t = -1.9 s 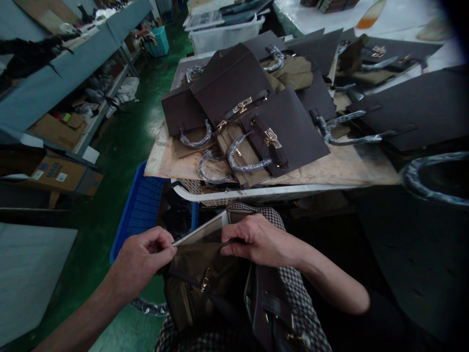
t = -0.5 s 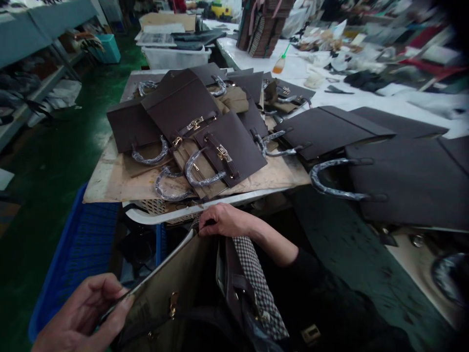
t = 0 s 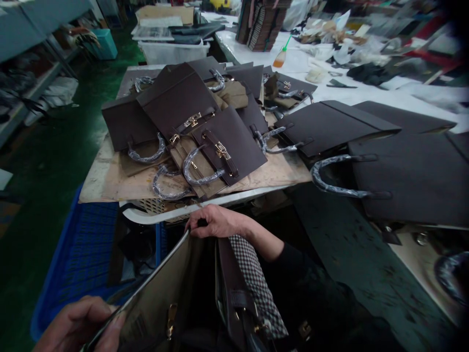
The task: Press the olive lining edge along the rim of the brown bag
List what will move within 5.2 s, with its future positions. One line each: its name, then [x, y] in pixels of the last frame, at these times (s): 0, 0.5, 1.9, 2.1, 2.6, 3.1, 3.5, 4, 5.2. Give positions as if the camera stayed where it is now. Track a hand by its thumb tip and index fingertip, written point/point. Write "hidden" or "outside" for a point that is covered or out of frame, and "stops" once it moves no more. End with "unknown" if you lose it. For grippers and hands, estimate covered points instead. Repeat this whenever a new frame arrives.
brown handbag with olive lining: [192, 301] [188, 306] [187, 304] [187, 303] [186, 303] [186, 317] [191, 306] [207, 323] [233, 302]
right hand: [194, 235]/[195, 235] [196, 233]/[195, 232] [195, 231]/[187, 230] [195, 232]/[187, 230] [195, 236]/[187, 232] [194, 240]/[187, 237] [203, 233]/[199, 224] outside [288, 283]/[270, 262]

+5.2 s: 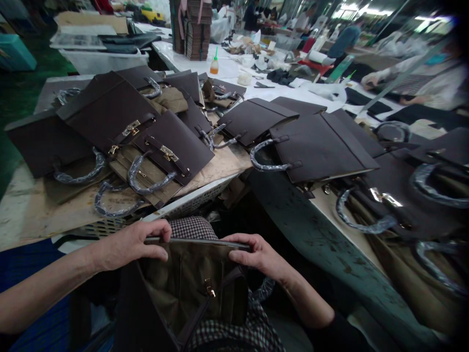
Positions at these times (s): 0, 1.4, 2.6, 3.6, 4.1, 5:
brown handbag with olive lining: [187, 293] [189, 287] [189, 294] [184, 295] [184, 299] [186, 312]
left hand: [169, 253]/[167, 244] [179, 239]/[166, 244] [182, 238]/[163, 244] [160, 241]/[149, 248] [165, 240]/[149, 244] [150, 254]/[150, 254]
right hand: [232, 256]/[221, 244] [229, 242]/[222, 242] [222, 251]/[231, 260] [183, 246]/[187, 252] [168, 256]/[176, 255] [170, 251]/[159, 247]

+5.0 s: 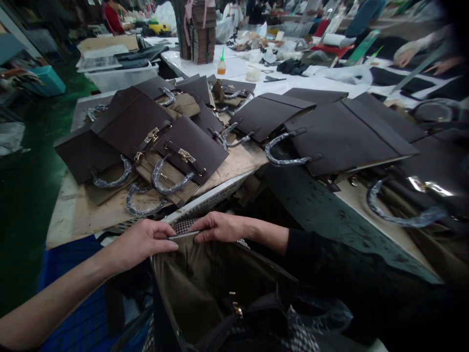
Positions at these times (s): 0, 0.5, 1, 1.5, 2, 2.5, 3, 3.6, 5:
brown handbag with olive lining: [216, 298] [218, 292] [218, 295] [220, 294] [229, 301] [245, 299] [214, 292] [204, 288] [233, 313]
left hand: [180, 246]/[179, 247] [181, 243]/[178, 244] [180, 244]/[177, 243] [179, 242]/[176, 243] [181, 238]/[181, 245] [206, 242]/[204, 229] [189, 244]/[189, 237] [185, 236]/[185, 244] unknown
right hand: [197, 244]/[186, 241] [197, 240]/[188, 240] [185, 248]/[188, 246] [191, 238]/[197, 244] [199, 237]/[199, 241] [211, 232]/[213, 233] [194, 230]/[181, 225] [190, 230]/[185, 230] [320, 326]/[293, 285]

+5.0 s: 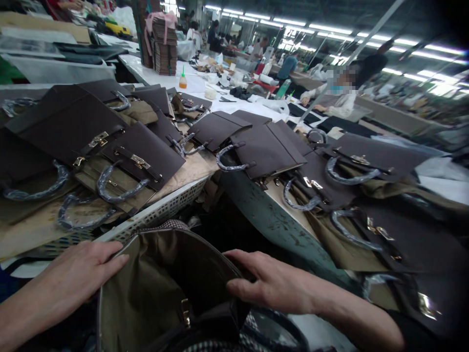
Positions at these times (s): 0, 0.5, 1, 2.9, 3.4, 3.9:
brown handbag with olive lining: [170, 296] [183, 290] [174, 285] [173, 276] [122, 326] [123, 333]
right hand: [231, 283]/[223, 262] [235, 265]/[241, 284] [200, 240]/[199, 240] unknown

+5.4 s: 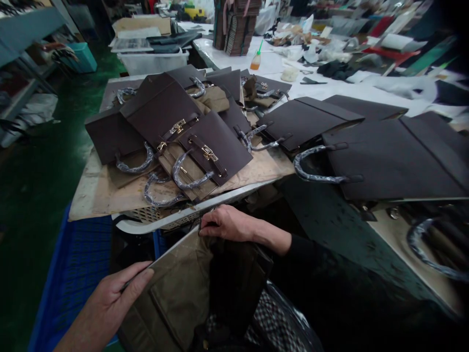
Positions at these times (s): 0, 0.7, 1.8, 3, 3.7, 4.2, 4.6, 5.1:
brown handbag with olive lining: [199, 291] [198, 295] [203, 305] [206, 303] [202, 307] [202, 310] [203, 314] [203, 316]
left hand: [155, 272]/[161, 266] [159, 278]/[163, 270] [160, 279]/[153, 279] [159, 277]/[163, 269] [160, 287]/[155, 283] [163, 286]/[159, 283] [166, 289]/[163, 285] [164, 289]/[163, 285]
right hand: [203, 234]/[203, 233] [201, 231]/[206, 230] [206, 237]/[207, 236] [208, 235]/[211, 234] [206, 238]/[196, 228] [172, 285]/[170, 277] [169, 280]/[173, 275] [171, 278]/[174, 274]

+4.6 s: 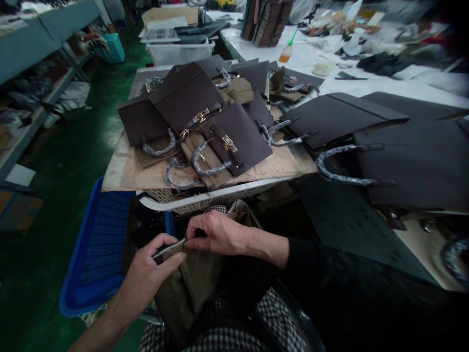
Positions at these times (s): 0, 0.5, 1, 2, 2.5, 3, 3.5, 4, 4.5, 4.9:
brown handbag with olive lining: [216, 279] [216, 280] [216, 281] [227, 274] [225, 267] [226, 264] [225, 264] [224, 266] [227, 267] [228, 267]
left hand: [185, 253]/[181, 251] [184, 253]/[182, 251] [177, 247]/[182, 252] [195, 241]/[192, 241] [196, 244]/[188, 240] [195, 242]/[188, 237] [197, 243]/[189, 239] [198, 239]/[193, 230] [200, 232]/[198, 225] [205, 227]/[200, 225]
right hand: [189, 246]/[192, 243] [190, 245]/[192, 242] [192, 244]/[195, 242] [217, 232]/[213, 220] [229, 224]/[228, 213] [231, 217]/[231, 216] [228, 214]/[228, 213] [226, 213]/[225, 211] [231, 214]/[231, 212] [231, 214]/[231, 213]

